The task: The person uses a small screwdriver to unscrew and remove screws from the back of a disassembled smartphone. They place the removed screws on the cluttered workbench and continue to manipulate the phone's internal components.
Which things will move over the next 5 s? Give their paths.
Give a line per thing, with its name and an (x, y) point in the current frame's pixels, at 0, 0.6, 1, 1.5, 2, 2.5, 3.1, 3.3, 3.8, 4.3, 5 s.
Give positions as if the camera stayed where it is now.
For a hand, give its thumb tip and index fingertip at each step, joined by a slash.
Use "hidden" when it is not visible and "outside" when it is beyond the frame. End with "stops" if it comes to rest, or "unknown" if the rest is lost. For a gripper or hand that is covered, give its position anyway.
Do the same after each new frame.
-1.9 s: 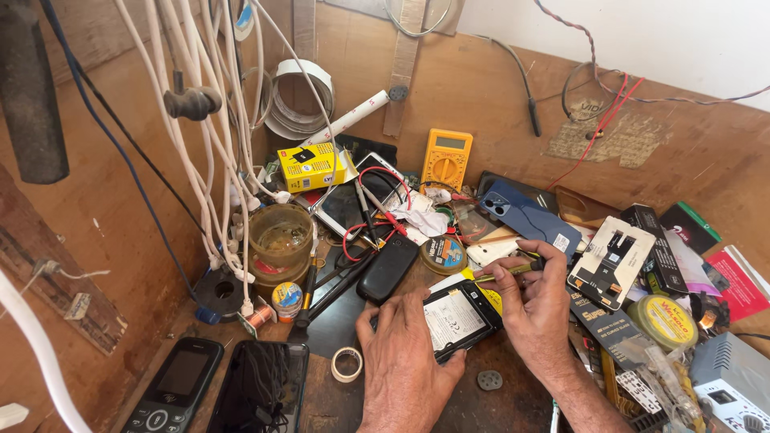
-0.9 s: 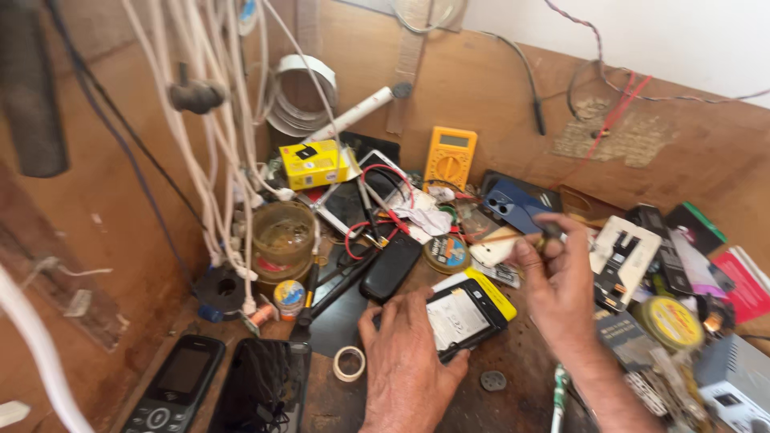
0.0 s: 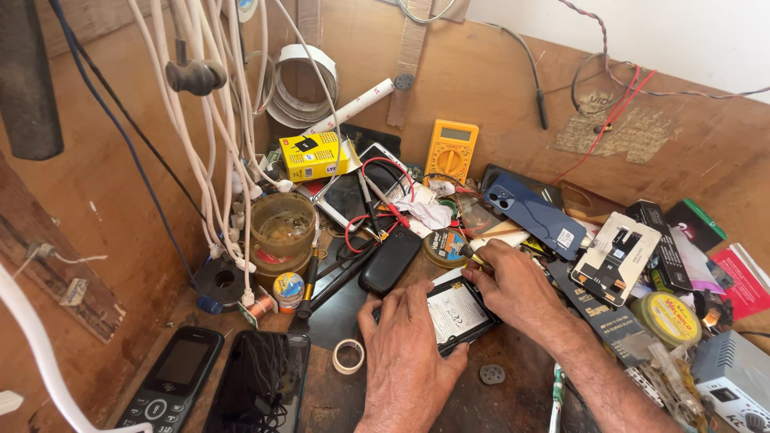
small yellow screwdriver: (478, 260) (476, 261) (479, 262) (487, 256) (486, 260) (477, 260) (477, 263) (502, 254) (484, 267) (470, 266) (470, 258)
right hand: (465, 275)/(478, 267) (469, 274)/(480, 270) (471, 274)/(479, 269) (473, 266)/(475, 263) (467, 275)/(476, 274) (465, 274)/(479, 271) (470, 276)/(482, 273) (485, 263)/(497, 268) (471, 279)/(483, 272) (474, 281)/(476, 266) (475, 278)/(482, 266)

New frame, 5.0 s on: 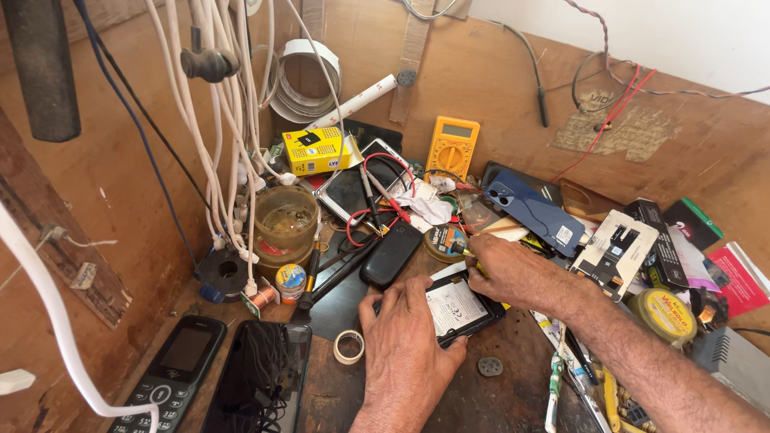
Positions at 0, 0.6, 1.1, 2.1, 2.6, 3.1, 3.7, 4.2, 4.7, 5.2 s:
small yellow screwdriver: (469, 254) (523, 216) (507, 246) (506, 246) (490, 235) (496, 238) (498, 235) (591, 245) (556, 309) (535, 323)
right hand: (473, 274)/(481, 262) (524, 228)/(509, 228) (503, 250)/(536, 209) (491, 253)/(520, 215) (475, 245)/(484, 225) (476, 245)/(498, 226) (478, 243)/(495, 219) (573, 250)/(579, 228) (529, 320)/(537, 316) (515, 339)/(519, 331)

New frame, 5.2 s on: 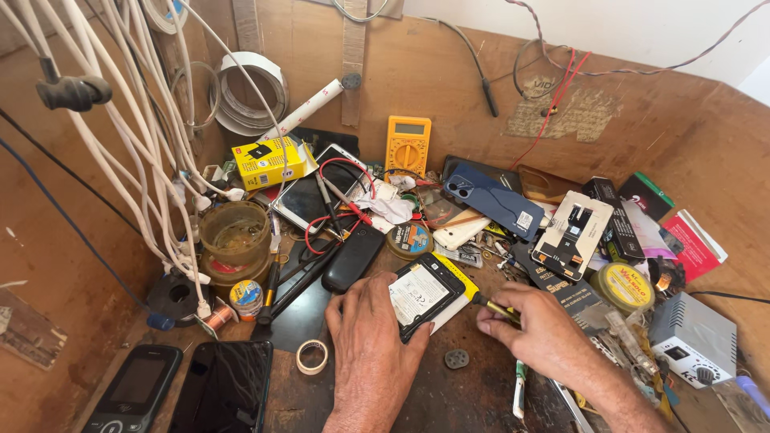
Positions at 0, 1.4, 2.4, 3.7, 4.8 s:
small yellow screwdriver: (498, 308) (487, 260) (483, 269) (482, 273) (466, 260)
right hand: (480, 326)/(484, 318) (471, 259)/(472, 266) (465, 278)/(465, 282) (465, 285)/(469, 286) (451, 270)/(454, 269)

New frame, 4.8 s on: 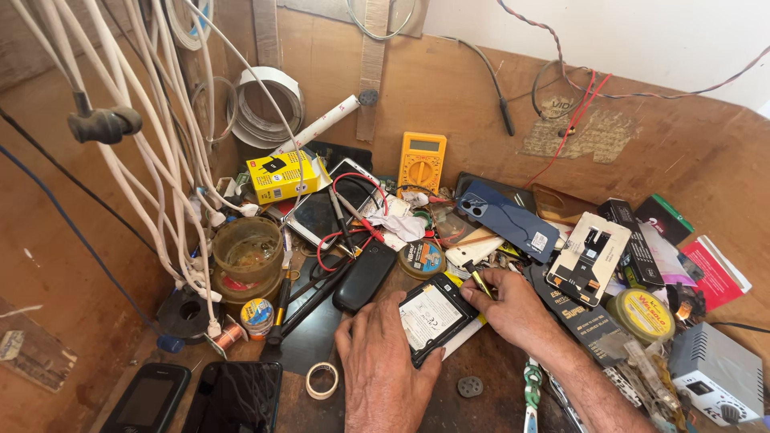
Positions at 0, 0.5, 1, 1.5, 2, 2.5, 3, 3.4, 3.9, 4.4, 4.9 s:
small yellow screwdriver: (481, 283) (504, 275) (507, 272) (506, 271) (490, 281) (487, 287) (493, 285) (492, 297) (479, 286) (479, 288) (485, 284)
right hand: (465, 293)/(468, 292) (486, 276)/(483, 285) (491, 271)/(490, 290) (489, 273)/(483, 289) (475, 283)/(469, 296) (470, 287)/(476, 286) (476, 285)/(478, 283) (475, 302)/(480, 303) (463, 290)/(473, 288) (463, 296)/(466, 291) (465, 292)/(465, 291)

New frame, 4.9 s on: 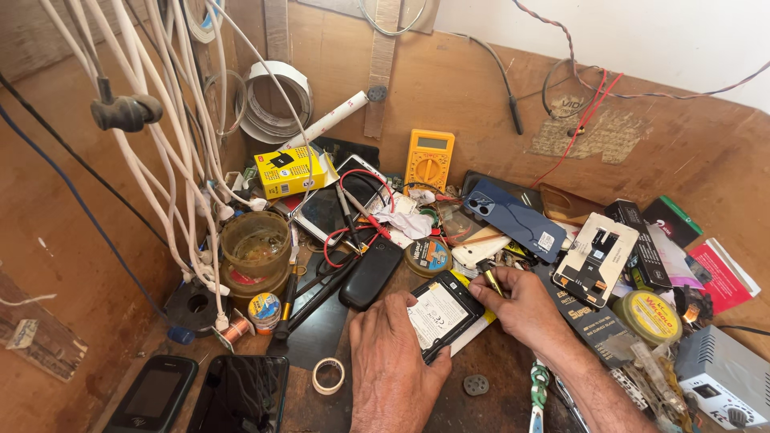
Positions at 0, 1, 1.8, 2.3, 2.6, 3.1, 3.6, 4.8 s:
small yellow screwdriver: (493, 283) (518, 272) (516, 278) (513, 279) (512, 280) (504, 269) (496, 262) (498, 259)
right hand: (473, 290)/(473, 289) (516, 271)/(521, 258) (519, 276)/(536, 253) (516, 277)/(533, 253) (515, 279)/(531, 255) (493, 264)/(514, 256) (478, 265)/(496, 252) (482, 266)/(497, 251)

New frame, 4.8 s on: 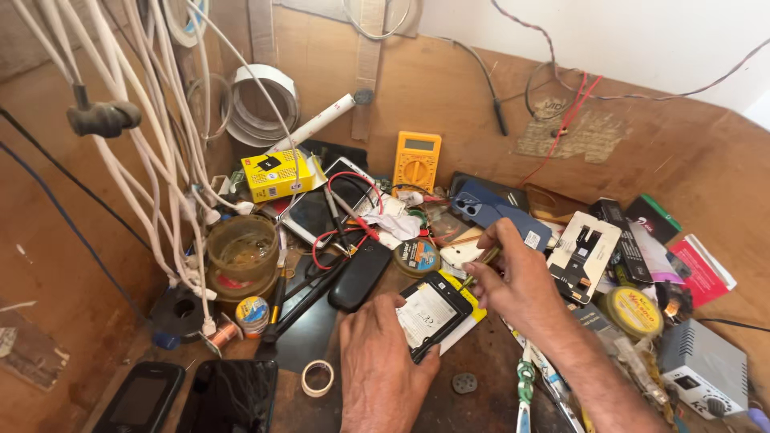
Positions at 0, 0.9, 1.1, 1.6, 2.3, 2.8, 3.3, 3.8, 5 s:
small yellow screwdriver: (485, 259) (488, 261) (485, 260) (491, 260) (568, 269) (516, 325) (538, 304) (540, 293) (517, 293)
left hand: (434, 351)/(401, 297) (431, 353)/(400, 297) (434, 354)/(401, 298) (434, 353)/(401, 296) (437, 356)/(401, 292) (437, 346)/(393, 287) (434, 343)/(389, 287) (437, 348)/(394, 287) (442, 359)/(408, 298)
right hand: (469, 266)/(484, 250) (469, 267)/(487, 252) (469, 265)/(483, 249) (468, 266)/(489, 251) (551, 270)/(549, 269) (496, 343)/(504, 334) (511, 314)/(522, 309) (518, 307)/(520, 298) (507, 299)/(504, 289)

